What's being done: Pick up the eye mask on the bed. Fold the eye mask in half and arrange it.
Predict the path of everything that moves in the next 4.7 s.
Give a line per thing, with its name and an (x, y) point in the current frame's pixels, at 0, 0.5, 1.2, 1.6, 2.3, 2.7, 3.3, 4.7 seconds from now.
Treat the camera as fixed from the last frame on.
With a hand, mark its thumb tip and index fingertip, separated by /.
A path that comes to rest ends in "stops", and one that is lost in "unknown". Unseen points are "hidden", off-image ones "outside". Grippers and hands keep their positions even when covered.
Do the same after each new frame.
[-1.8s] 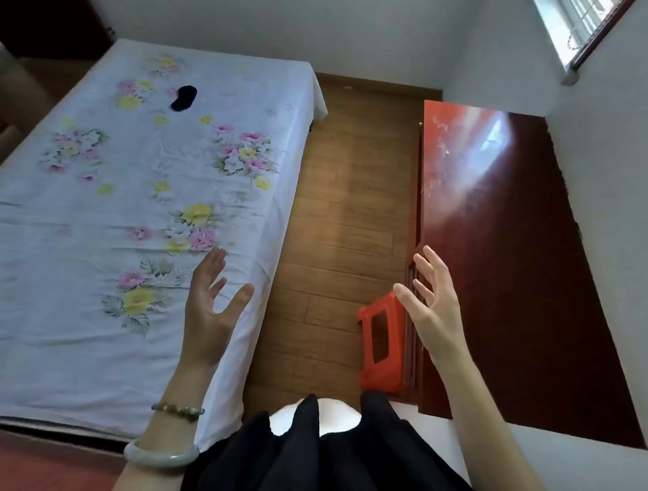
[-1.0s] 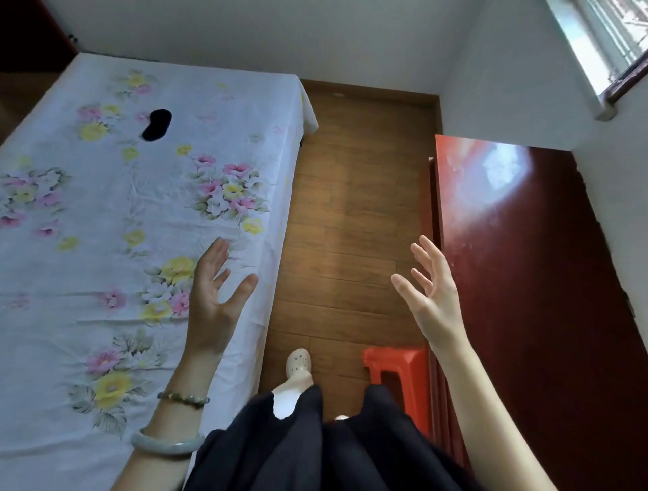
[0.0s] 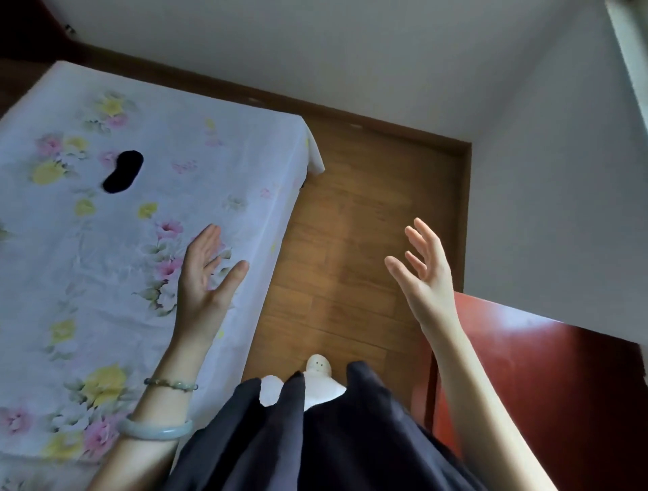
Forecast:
black and blue eye mask: (125, 172) (125, 172) (125, 172) (125, 172) (125, 172) (125, 172) (125, 172) (140, 171)
left hand: (244, 262)/(220, 225) (260, 162)/(237, 138) (233, 55)/(214, 37) (213, 29)/(189, 25) (185, 12)/(155, 9) (159, 30)/(127, 33) (121, 128)/(96, 132) (131, 189)/(128, 189)
right hand: (387, 256)/(413, 218) (369, 152)/(388, 125) (321, 38)/(332, 16) outside outside outside (153, 89)/(137, 78) (149, 155)/(146, 157)

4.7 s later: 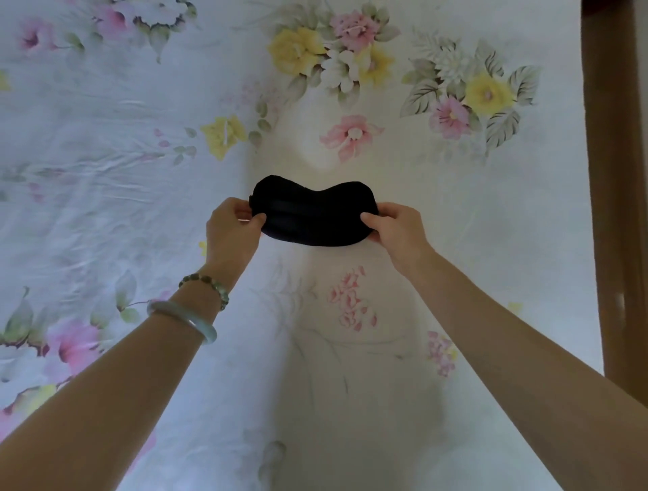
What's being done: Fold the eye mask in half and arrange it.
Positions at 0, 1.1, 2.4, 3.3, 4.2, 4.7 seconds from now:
black and blue eye mask: (314, 214) (306, 461) (301, 449) (305, 450) (304, 452) (271, 473)
left hand: (259, 213)/(254, 209) (249, 489)/(242, 489) (307, 483)/(276, 436) outside/(248, 447) (347, 451)/(339, 419) (271, 485)/(270, 476)
right hand: (362, 219)/(360, 212) (370, 446)/(379, 439) (318, 466)/(309, 421) (342, 458)/(346, 402) (409, 446)/(397, 396) (340, 476)/(329, 411)

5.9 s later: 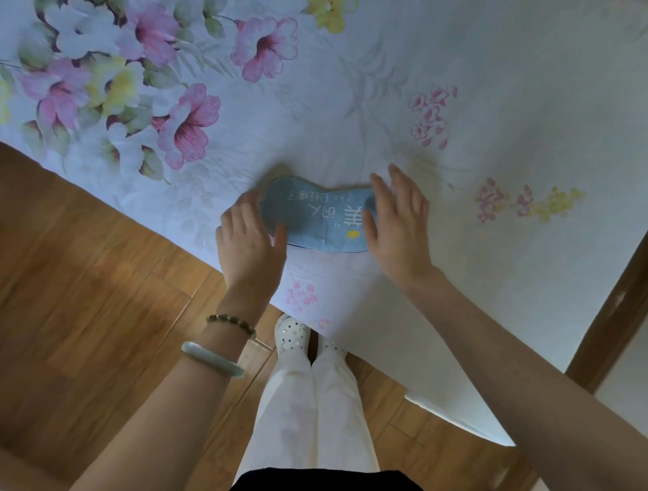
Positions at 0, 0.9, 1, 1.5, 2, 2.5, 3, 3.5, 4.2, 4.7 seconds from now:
black and blue eye mask: (322, 217) (326, 216) (326, 214) (330, 217) (330, 216) (348, 214) (353, 221) (360, 210) (351, 214) (351, 212)
left hand: (280, 225)/(255, 192) (302, 231)/(296, 191) (301, 232)/(295, 191) (292, 243)/(286, 190) (261, 215)/(271, 212) (379, 271)/(380, 271) (306, 198)/(301, 188) (299, 186)/(303, 168) (388, 240)/(357, 190) (381, 237)/(350, 192)
right hand: (368, 213)/(376, 180) (342, 238)/(350, 201) (343, 238)/(351, 201) (377, 244)/(378, 207) (388, 222)/(387, 213) (339, 155)/(323, 146) (409, 240)/(407, 234) (413, 226)/(412, 219) (406, 221)/(405, 213) (401, 220)/(400, 215)

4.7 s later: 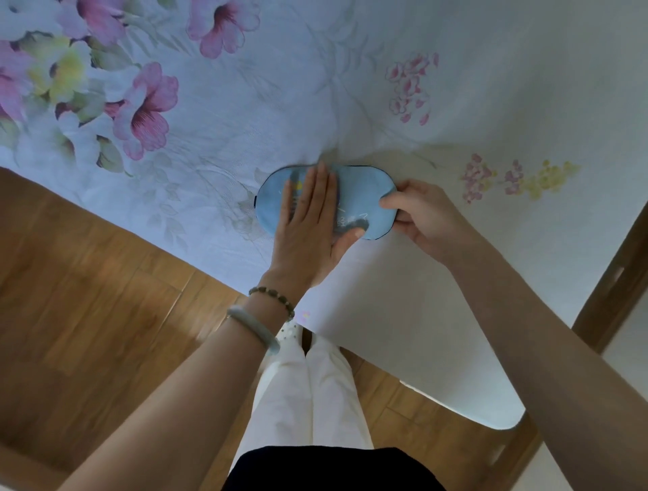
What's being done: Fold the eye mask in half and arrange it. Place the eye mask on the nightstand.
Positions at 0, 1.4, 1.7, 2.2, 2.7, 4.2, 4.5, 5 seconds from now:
black and blue eye mask: (326, 198) (296, 201) (292, 211) (335, 246) hidden hidden hidden hidden
left hand: (359, 224)/(325, 177) (268, 216)/(265, 192) (275, 212)/(243, 198) (292, 258)/(283, 227) unknown
right hand: (379, 205)/(377, 200) (336, 204)/(330, 185) (315, 209)/(309, 189) (384, 242)/(374, 202) unknown

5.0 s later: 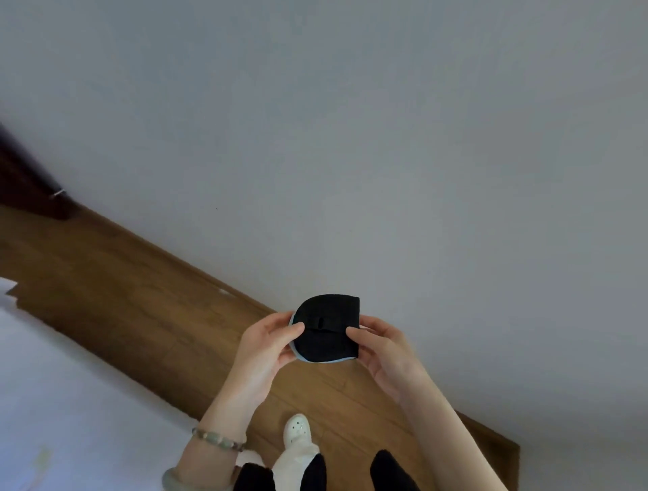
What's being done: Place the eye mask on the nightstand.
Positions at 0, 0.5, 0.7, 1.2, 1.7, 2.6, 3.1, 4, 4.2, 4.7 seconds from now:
black and blue eye mask: (326, 328) (200, 244) (153, 226) (52, 182) outside outside outside outside outside outside
left hand: (301, 326)/(307, 314) (177, 252)/(177, 243) (132, 236)/(131, 229) (26, 184)/(25, 194) outside outside outside outside outside outside
right hand: (347, 332)/(342, 321) (217, 235)/(211, 231) (168, 216)/(163, 212) (65, 171)/(59, 171) outside outside outside outside outside outside

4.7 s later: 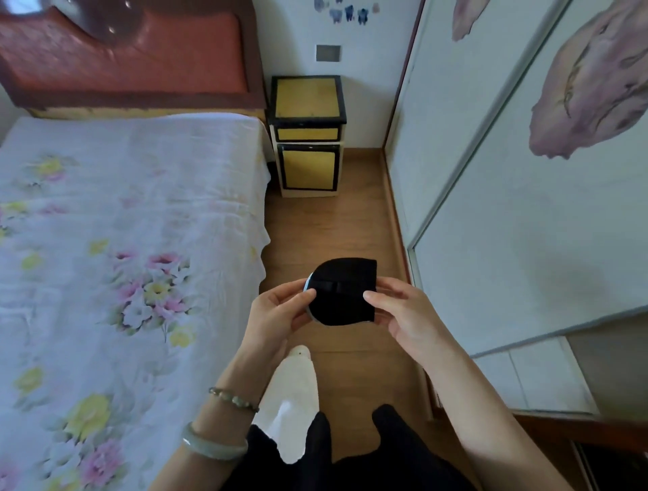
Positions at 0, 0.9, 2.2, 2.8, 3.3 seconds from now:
black and blue eye mask: (342, 291) (302, 95) (294, 23) (305, 88) (304, 93)
left hand: (310, 292)/(315, 282) (282, 97)/(285, 91) (281, 24)/(283, 23) (296, 88)/(295, 86) (296, 93)/(292, 92)
right hand: (363, 294)/(359, 278) (314, 93)/(313, 88) (302, 20)/(303, 21) (311, 86)/(313, 86) (310, 91)/(316, 89)

